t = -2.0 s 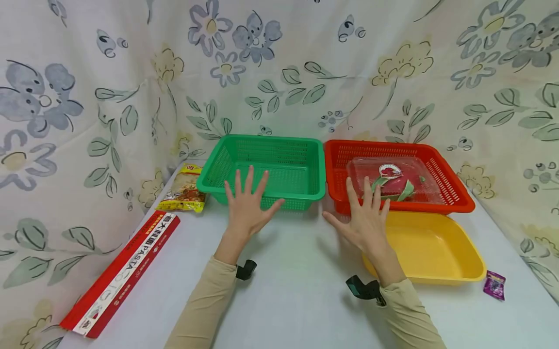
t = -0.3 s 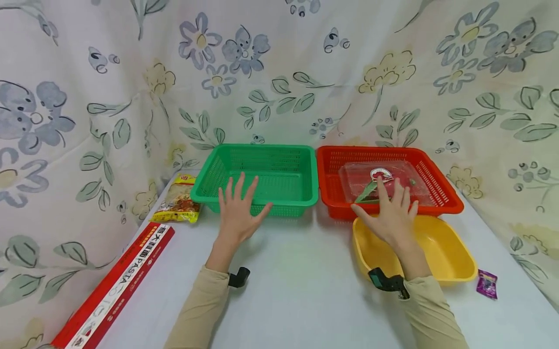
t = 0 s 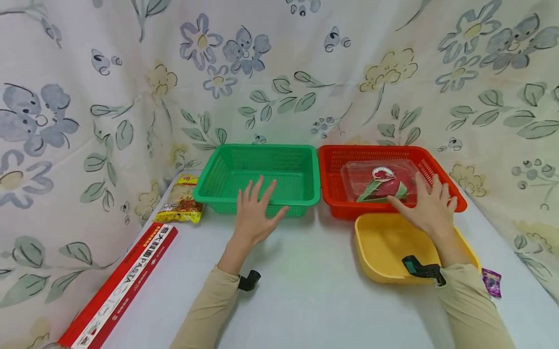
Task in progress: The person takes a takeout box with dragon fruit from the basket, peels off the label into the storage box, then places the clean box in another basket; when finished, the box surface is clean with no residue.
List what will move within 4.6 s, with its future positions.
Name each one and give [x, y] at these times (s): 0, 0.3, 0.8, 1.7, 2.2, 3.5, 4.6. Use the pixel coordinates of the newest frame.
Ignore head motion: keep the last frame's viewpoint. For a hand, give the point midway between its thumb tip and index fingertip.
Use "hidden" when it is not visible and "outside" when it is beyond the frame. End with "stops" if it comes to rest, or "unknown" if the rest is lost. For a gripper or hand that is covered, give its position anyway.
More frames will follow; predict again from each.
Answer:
clear plastic takeout box with dragon fruit: [386, 183] [386, 183] [386, 183] [387, 182] [389, 182] [386, 159] [375, 172]
red and white label sticker: [383, 174] [383, 174] [383, 174] [383, 173] [386, 171] [383, 145] [358, 154]
left hand: [280, 194] [296, 195] [356, 186] [350, 176] [364, 172] [361, 153] [319, 169]
right hand: [405, 185] [433, 186] [436, 192] stops

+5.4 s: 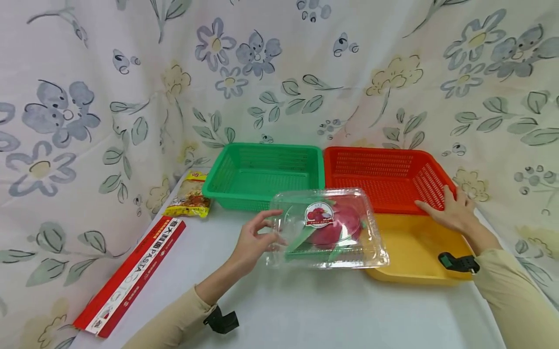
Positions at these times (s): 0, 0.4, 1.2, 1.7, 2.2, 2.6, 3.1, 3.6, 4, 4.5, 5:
clear plastic takeout box with dragon fruit: [325, 229] [309, 243] [297, 245] stops
red and white label sticker: [319, 214] [304, 230] [294, 231] stops
left hand: [281, 224] [266, 238] [258, 239] [257, 237] [262, 235] [264, 228] [272, 227] stops

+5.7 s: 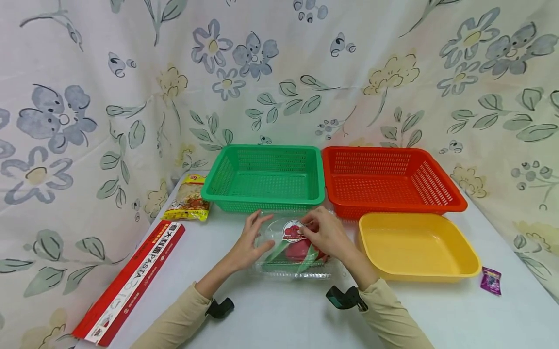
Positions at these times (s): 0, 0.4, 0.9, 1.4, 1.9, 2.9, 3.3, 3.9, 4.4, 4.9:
red and white label sticker: [294, 232] [294, 231] [295, 231] [295, 230] [302, 220] [361, 222] [375, 231] [384, 241] [384, 244] [385, 248]
right hand: [300, 229] [302, 228] [302, 228] [302, 226] [312, 218] [372, 221] [385, 232] [393, 240] [393, 243] [391, 248]

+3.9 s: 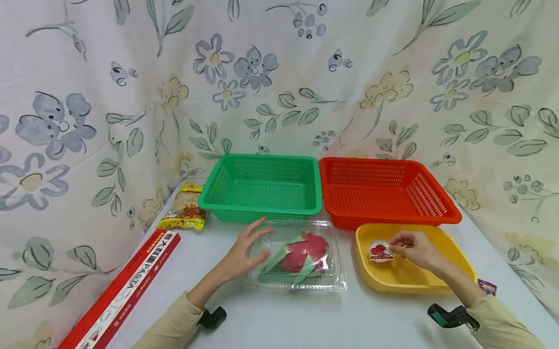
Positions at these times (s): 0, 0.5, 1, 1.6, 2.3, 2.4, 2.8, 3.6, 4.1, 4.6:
left hand: [270, 242] [271, 243] [269, 241] [270, 242] [268, 241] [268, 241] [260, 229] [225, 191] [226, 196] [224, 197]
right hand: [390, 249] [390, 253] [388, 258] [372, 243] [329, 241] [329, 240] [328, 239] [329, 240] stops

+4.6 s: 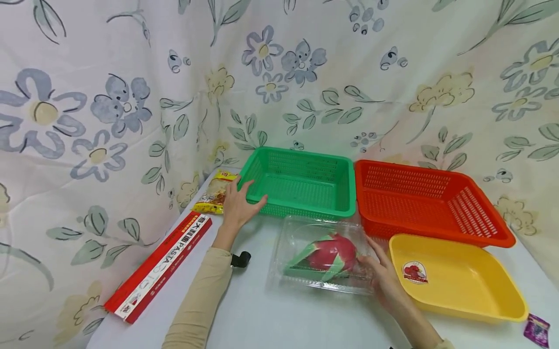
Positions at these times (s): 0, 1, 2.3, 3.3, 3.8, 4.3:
clear plastic takeout box with dragon fruit: [325, 254] [316, 233] [308, 180] [299, 179] stops
right hand: [365, 248] [363, 228] [352, 172] [332, 167] [327, 169] [326, 173]

